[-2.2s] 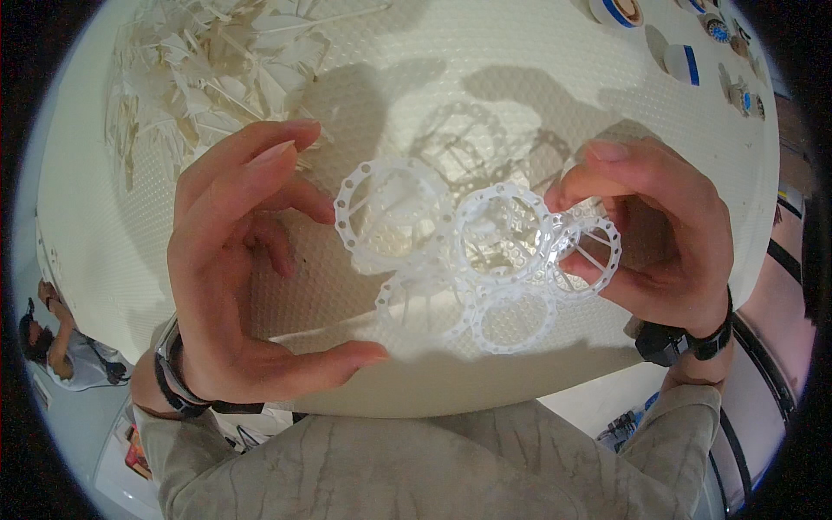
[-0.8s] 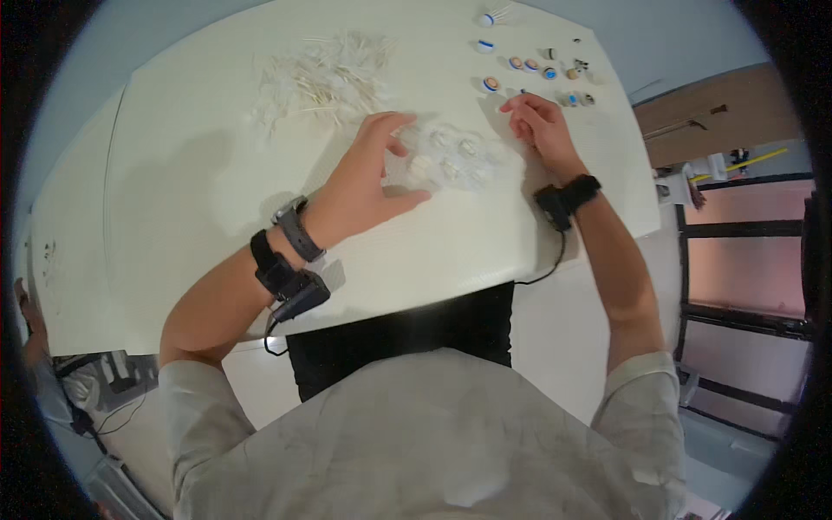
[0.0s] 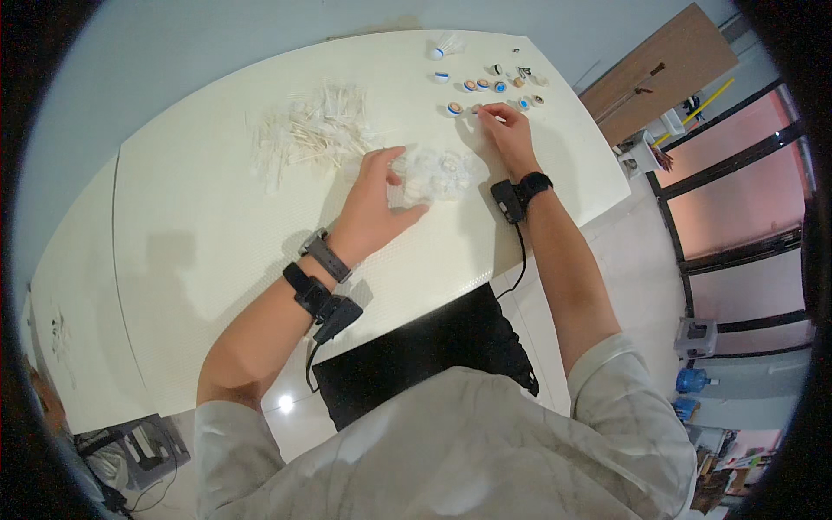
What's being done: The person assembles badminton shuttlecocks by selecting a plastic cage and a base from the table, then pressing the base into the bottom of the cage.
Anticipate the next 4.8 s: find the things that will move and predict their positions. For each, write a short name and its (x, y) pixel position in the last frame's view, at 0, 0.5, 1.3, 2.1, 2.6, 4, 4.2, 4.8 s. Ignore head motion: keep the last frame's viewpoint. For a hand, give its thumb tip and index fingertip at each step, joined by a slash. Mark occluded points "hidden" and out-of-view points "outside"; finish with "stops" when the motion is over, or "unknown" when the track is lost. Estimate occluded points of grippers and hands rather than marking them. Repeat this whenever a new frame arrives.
white shuttlecock base with blue band: (454, 109) (457, 108) (455, 117) (490, 110) (474, 108) (487, 108) (489, 111) (455, 286)
white shuttlecock base with blue band: (476, 109) hidden hidden hidden (509, 126) hidden hidden hidden
left hand: (421, 209)/(403, 150) (421, 207)/(406, 150) (415, 210)/(401, 153) (410, 211)/(400, 154) (409, 210)/(400, 156) (415, 212)/(404, 155) (407, 192)/(389, 142) (465, 320)/(475, 292)
right hand: (479, 112)/(478, 112) (463, 123)/(458, 104) (462, 124)/(461, 109) (473, 117)/(476, 101) (482, 131)/(490, 119) (478, 112)/(487, 101) (485, 113)/(492, 102) (464, 300)/(451, 285)

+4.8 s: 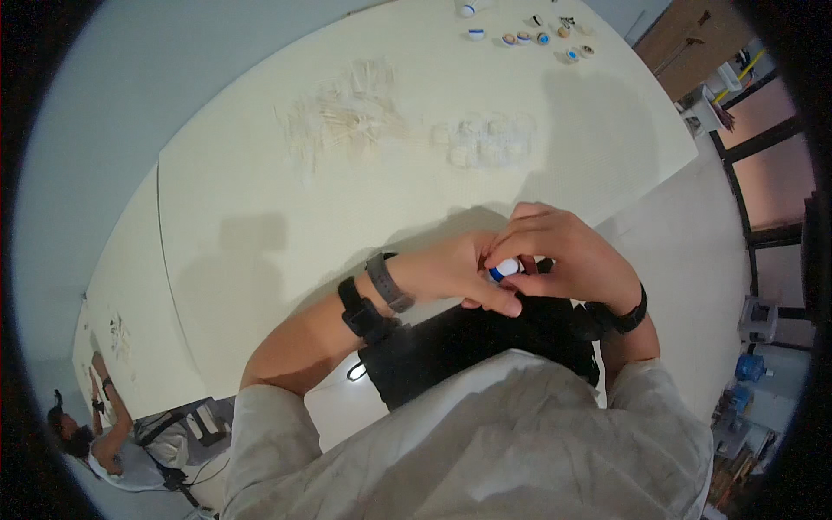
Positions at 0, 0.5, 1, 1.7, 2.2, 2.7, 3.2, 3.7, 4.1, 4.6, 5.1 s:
white shuttlecock base with blue band: (504, 269) (512, 226) (490, 226) (463, 225) (452, 217) (449, 237) (452, 232) (444, 241) (449, 240) stops
white shuttlecock base with blue band: hidden (482, 243) (470, 226) (458, 241) (452, 245) (445, 249) (446, 250) (442, 249) (447, 251) (449, 247) (451, 244)
white shuttlecock base with blue band: (524, 36) (524, 36) (524, 36) (524, 36) (524, 36) (524, 36) (523, 26) (447, 219) (451, 218) (462, 225) (459, 220)
white shuttlecock base with blue band: (510, 39) (510, 39) (510, 39) (510, 39) (510, 39) (510, 39) (510, 39) (510, 39) (510, 39) (510, 47) (447, 192)
left hand: (516, 307)/(529, 274) (523, 274)/(526, 244) (503, 221)/(504, 241) (448, 165)/(489, 215) (437, 160)/(459, 214) (441, 179)/(450, 254) (423, 170)/(462, 244) (403, 163)/(469, 218) (412, 174)/(456, 235) (453, 193)/(465, 247) (442, 182)/(469, 235)
right hand: (515, 284)/(499, 268) (512, 243)/(512, 214) (493, 244)/(490, 228) (472, 251)/(464, 212) (482, 231)/(479, 181) (527, 50)/(522, 37) (519, 35)/(525, 30) (471, 223)/(463, 204) (471, 191)/(469, 182) (508, 54)/(498, 36) (465, 190)/(457, 176)

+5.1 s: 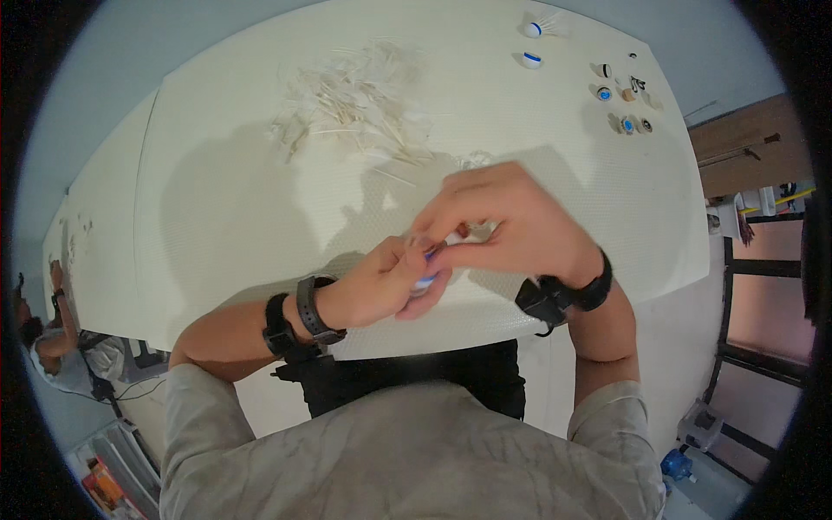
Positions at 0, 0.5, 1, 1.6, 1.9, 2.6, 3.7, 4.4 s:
white shuttlecock base with blue band: (422, 282) (422, 276) (423, 282) (426, 298) (425, 299) hidden hidden hidden
white shuttlecock base with blue band: (422, 244) (420, 243) (425, 255) (436, 270) (437, 269) (436, 268) (429, 249) (442, 263)
white shuttlecock base with blue band: (530, 60) (530, 60) (530, 60) (540, 77) (558, 69) (440, 245) (435, 224) (458, 264)
left hand: (416, 242)/(432, 293) (410, 244)/(427, 294) (413, 242)/(435, 290) (427, 265)/(430, 307) (440, 265)/(430, 306) (433, 277)/(448, 294) (419, 214)/(466, 226) (451, 273)/(463, 288)
right hand: (442, 253)/(439, 235) (438, 257)/(446, 236) (489, 185)/(484, 166) (540, 85)/(543, 68) (554, 77)/(561, 67) (459, 254)/(456, 236) (451, 239)/(454, 223) (547, 169)/(550, 170)

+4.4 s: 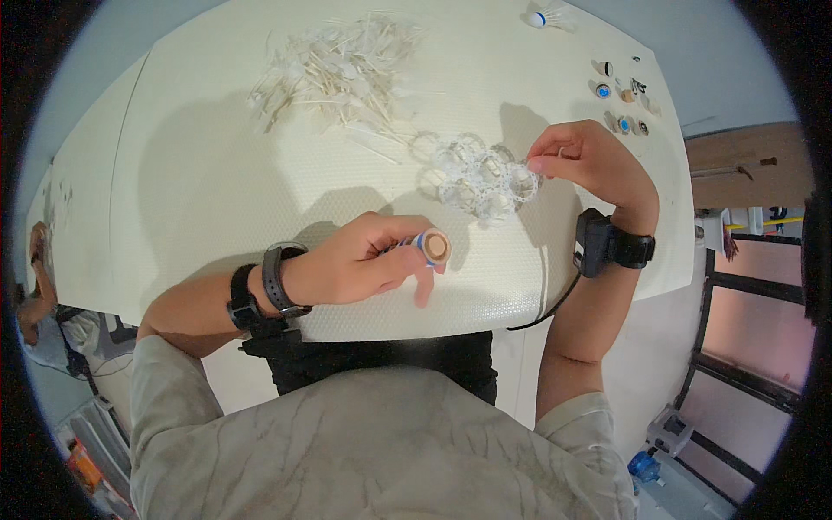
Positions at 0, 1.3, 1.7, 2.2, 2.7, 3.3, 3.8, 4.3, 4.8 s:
bunch of white plastic cages: (481, 178) (487, 170) (462, 148) (469, 136) (466, 190) (506, 201) (480, 123) (474, 108) (474, 92)
right hand: (535, 155)/(538, 157) (496, 154)/(499, 155) (485, 130)/(487, 132) (483, 143)/(474, 135) (471, 181)/(468, 168) (512, 194)/(496, 182) (498, 119)/(481, 107) (516, 125)/(507, 95) (470, 111)/(482, 81)

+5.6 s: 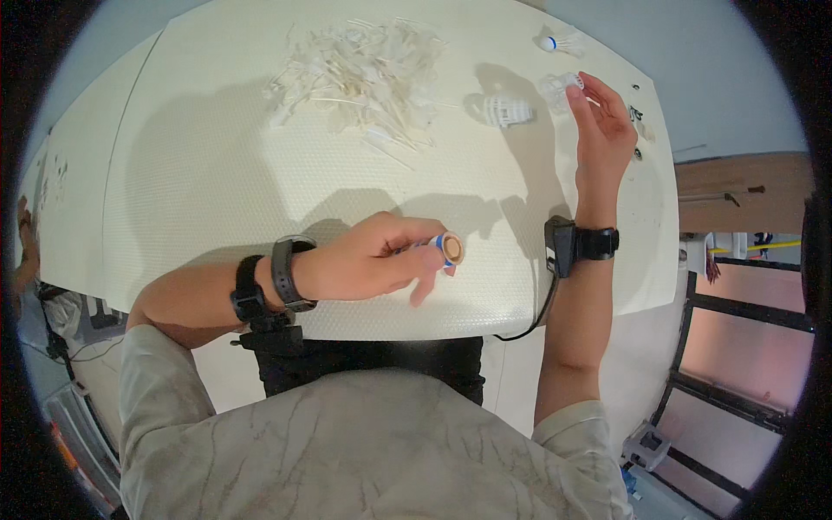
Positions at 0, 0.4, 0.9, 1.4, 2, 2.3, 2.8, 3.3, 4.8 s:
bunch of white plastic cages: (504, 110) (504, 110) (504, 110) (587, 101) (556, 100) (542, 100) (534, 103) stops
white plastic cage: (559, 91) (548, 107) (549, 108) (549, 108) hidden hidden hidden hidden hidden
right hand: (564, 90)/(570, 78) (547, 105)/(557, 96) (535, 154)/(550, 127) (584, 115)/(594, 103) (565, 110)/(571, 83) (544, 100)/(548, 77) (602, 91)/(611, 77) (540, 106)/(551, 83) (550, 103)/(558, 88)

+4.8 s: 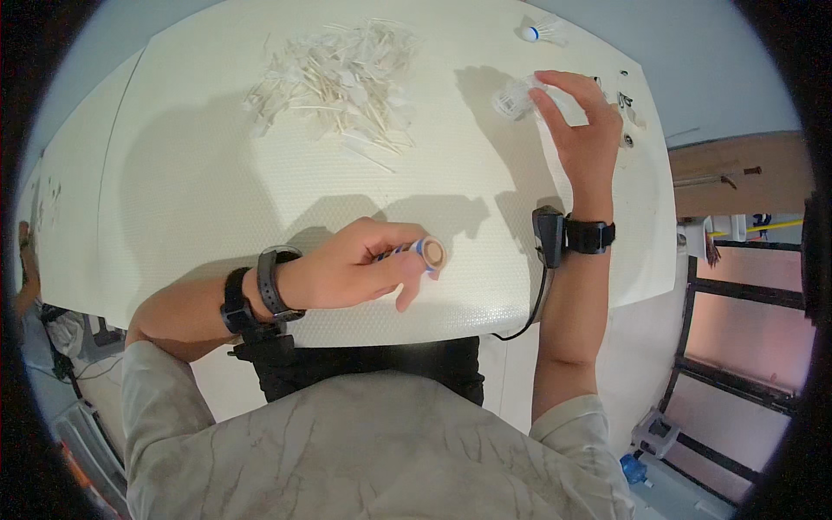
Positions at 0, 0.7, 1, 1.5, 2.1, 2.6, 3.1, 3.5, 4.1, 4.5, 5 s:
bunch of white plastic cages: (515, 100) (497, 106) (498, 104) (512, 96) (512, 105) (503, 108) (507, 105) (509, 98) (509, 98) (588, 92) hidden
right hand: (533, 94)/(541, 78) (552, 94)/(564, 76) (508, 108)/(510, 86) (522, 98)/(528, 77) (507, 106)/(523, 75) (504, 110)/(516, 79) (514, 110)/(512, 88) (571, 88)/(577, 69) (520, 100)/(528, 78) (590, 89)/(597, 80) (543, 109)/(568, 76)

